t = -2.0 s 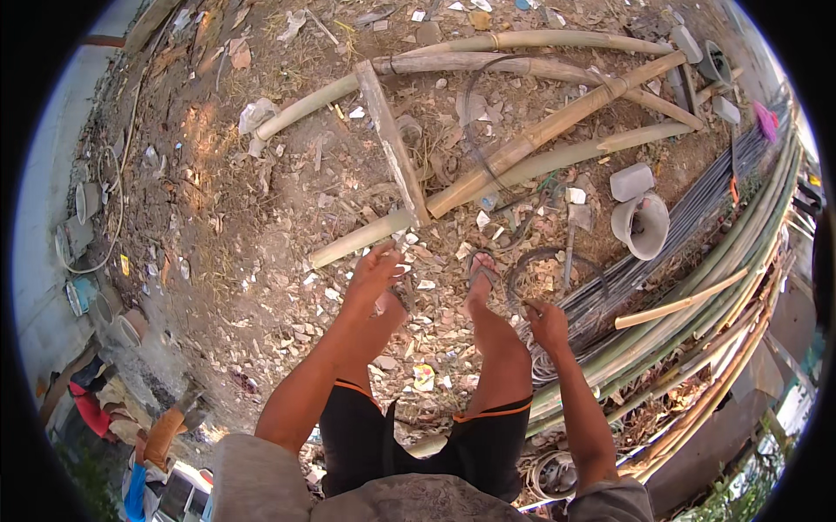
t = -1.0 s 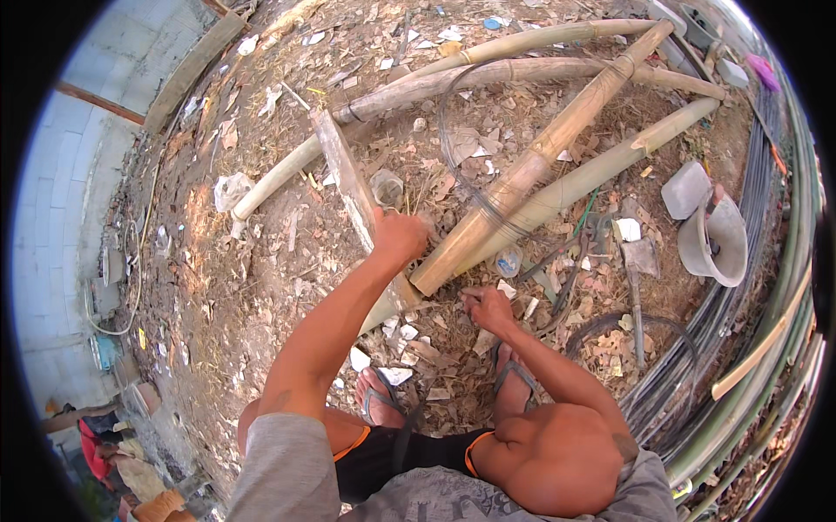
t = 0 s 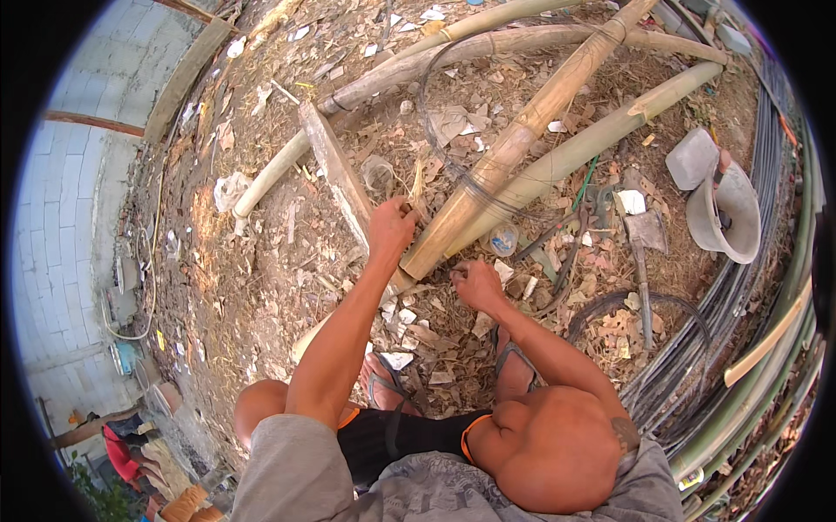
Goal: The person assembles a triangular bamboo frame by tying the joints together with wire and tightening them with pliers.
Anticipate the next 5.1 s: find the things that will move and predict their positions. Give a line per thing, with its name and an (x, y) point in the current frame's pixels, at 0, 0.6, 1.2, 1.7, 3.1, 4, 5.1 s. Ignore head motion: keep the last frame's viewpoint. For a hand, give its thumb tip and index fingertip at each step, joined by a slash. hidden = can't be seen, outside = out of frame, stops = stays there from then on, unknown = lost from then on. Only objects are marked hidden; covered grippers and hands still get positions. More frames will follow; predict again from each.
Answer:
pale straw-like fibre strip: (417, 189) (412, 216) (441, 249) (439, 262) (523, 194) stops
left hand: (418, 213)/(408, 215) (428, 240)/(421, 236) (435, 265)/(432, 238) (439, 268)/(436, 240) (447, 270)/(420, 225) (456, 250)/(448, 237) (494, 275)/(488, 271)
right hand: (455, 276)/(456, 271) (457, 270)/(462, 272) (461, 249)/(450, 259) (444, 240)/(446, 255) (457, 284)/(460, 260) (481, 307)/(488, 303) (554, 287)/(556, 281)

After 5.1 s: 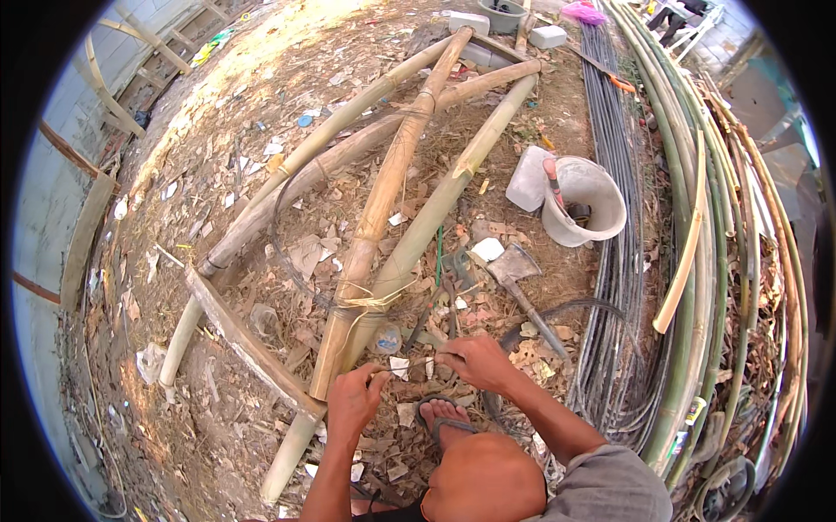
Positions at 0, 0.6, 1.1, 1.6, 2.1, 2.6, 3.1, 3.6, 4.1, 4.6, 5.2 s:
coil of dark tie wire: (283, 254) (283, 254) (283, 254) (283, 254) (283, 254) (289, 264) (279, 282) (294, 288) (294, 290) (310, 279) (313, 302)
left hand: (386, 374)/(381, 372) (366, 346)/(348, 316) (351, 341)/(340, 322) (340, 339)/(332, 326) (313, 318)/(306, 313) (303, 257)/(309, 263) (314, 278)/(317, 280) (332, 286)/(334, 286) (318, 284)/(325, 284) (310, 266)/(327, 270) (323, 265)/(337, 269)
right hand: (441, 360)/(442, 354) (551, 274)/(549, 272) (645, 214)/(645, 214) (557, 233)/(564, 216) (403, 269)/(414, 259) (502, 285)/(497, 283) (420, 263)/(424, 248) (376, 263)/(381, 244) (371, 284)/(374, 278) (404, 377)/(397, 365) (446, 380)/(438, 375)

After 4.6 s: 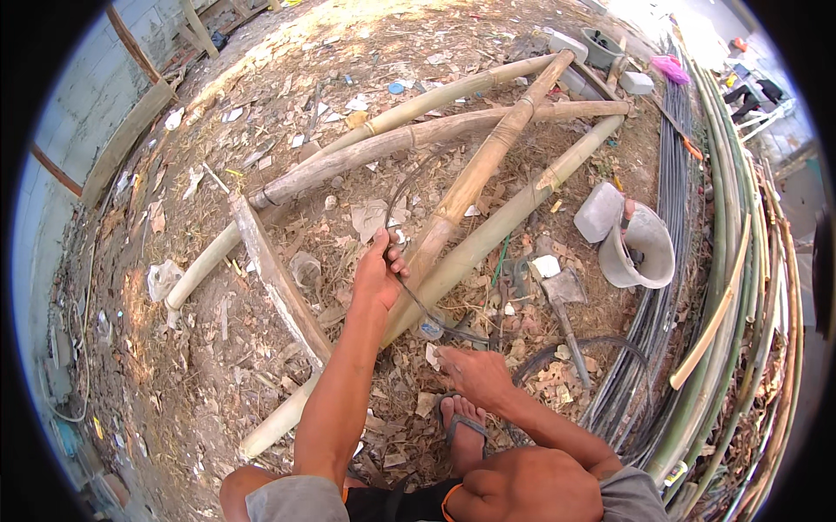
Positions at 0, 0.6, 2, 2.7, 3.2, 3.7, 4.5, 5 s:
coil of dark tie wire: (389, 241) (390, 265) (308, 276) (259, 475) outside hidden hidden hidden
left hand: (381, 228)/(397, 238) (398, 232)/(409, 240) (257, 190)/(279, 207) unknown
right hand: (447, 366)/(443, 353) (488, 379)/(481, 372) outside (395, 454)/(395, 443) (476, 332)/(487, 342) (188, 24)/(260, 45) (170, 340)/(169, 334) (225, 255)/(224, 252)

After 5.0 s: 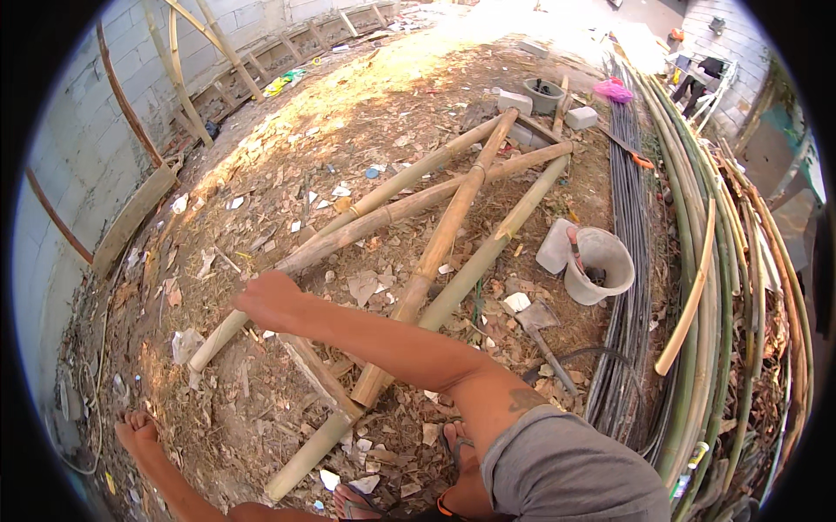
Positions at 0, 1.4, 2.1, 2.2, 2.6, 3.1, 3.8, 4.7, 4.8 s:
thin strand of tie wire: hidden hidden (199, 306) (195, 314) (217, 321) (211, 326) (213, 318) (206, 314) (203, 328)
left hand: (114, 415)/(119, 408) (118, 421)/(121, 407) (164, 345)/(175, 343) (164, 350)/(175, 347) (217, 339)/(224, 335) (209, 340)/(218, 334) (215, 339)/(220, 328) (201, 324)/(216, 318) (183, 346)/(194, 338)
right hand: (255, 314)/(254, 312) (333, 174)/(326, 186) (240, 251)/(246, 266) (227, 270)/(231, 287) (201, 297)/(204, 308) (199, 313)/(207, 315) (199, 278)/(206, 288) (205, 295)/(208, 307) (203, 316)/(205, 323)

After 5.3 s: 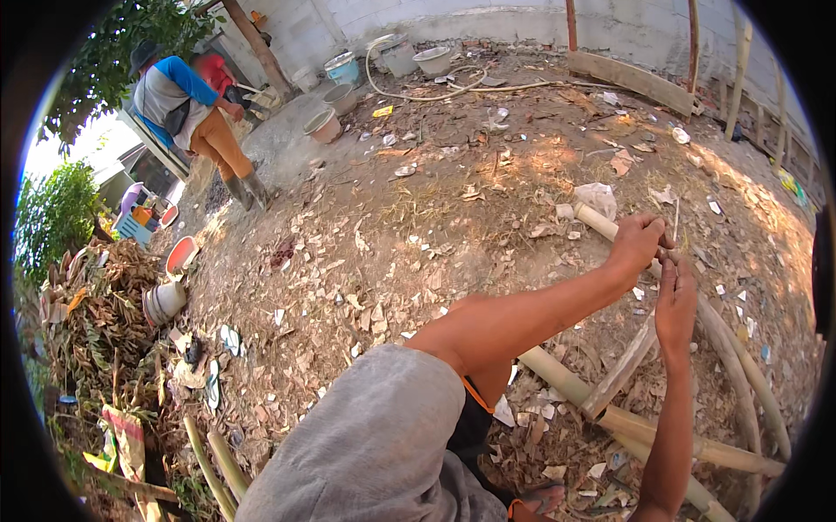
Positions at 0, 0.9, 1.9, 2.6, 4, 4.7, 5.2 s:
thin strand of tie wire: (666, 251) (669, 254) (676, 260) (681, 257) (680, 253) (660, 247) (651, 238)
left hand: (662, 220)/(668, 232) (658, 212)/(661, 224) (676, 242)/(672, 251) (678, 237)/(678, 249) (678, 245)/(679, 249) (662, 231)/(665, 238) (659, 202)/(658, 208)
right hand: (672, 262)/(666, 257) (682, 269)/(676, 266) (685, 270)/(681, 260) (686, 266)/(687, 261) (690, 256)/(685, 248) (668, 254)/(670, 244) (649, 258)/(655, 245)

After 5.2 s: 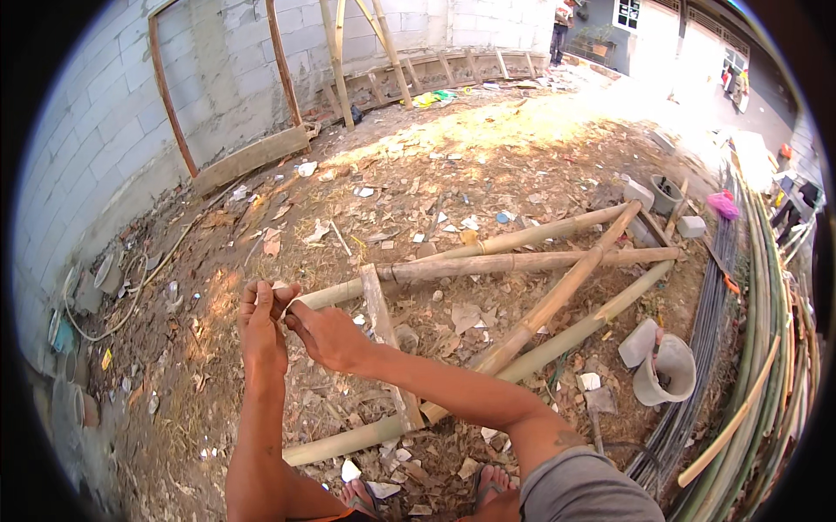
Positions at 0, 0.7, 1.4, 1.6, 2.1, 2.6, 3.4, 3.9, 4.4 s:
thin strand of tie wire: (283, 311) (247, 334) (262, 331) (284, 352) (414, 379) (469, 438) (466, 436) (442, 418) (436, 423)
left hand: (263, 284)/(268, 286) (151, 304)/(157, 305) (146, 304)/(143, 303) (180, 288)/(177, 287) (377, 313)/(386, 318) (450, 387)/(436, 373) (447, 400)/(435, 394) (432, 386)/(425, 389) (435, 394)/(440, 391)
right hand: (297, 324)/(295, 308) (298, 363)/(307, 355) (335, 350)/(341, 333) (342, 373)/(348, 361) (440, 409)/(428, 392) (509, 484)/(503, 476) (494, 466)/(490, 458) (455, 436)/(448, 423) (449, 433)/(443, 426)

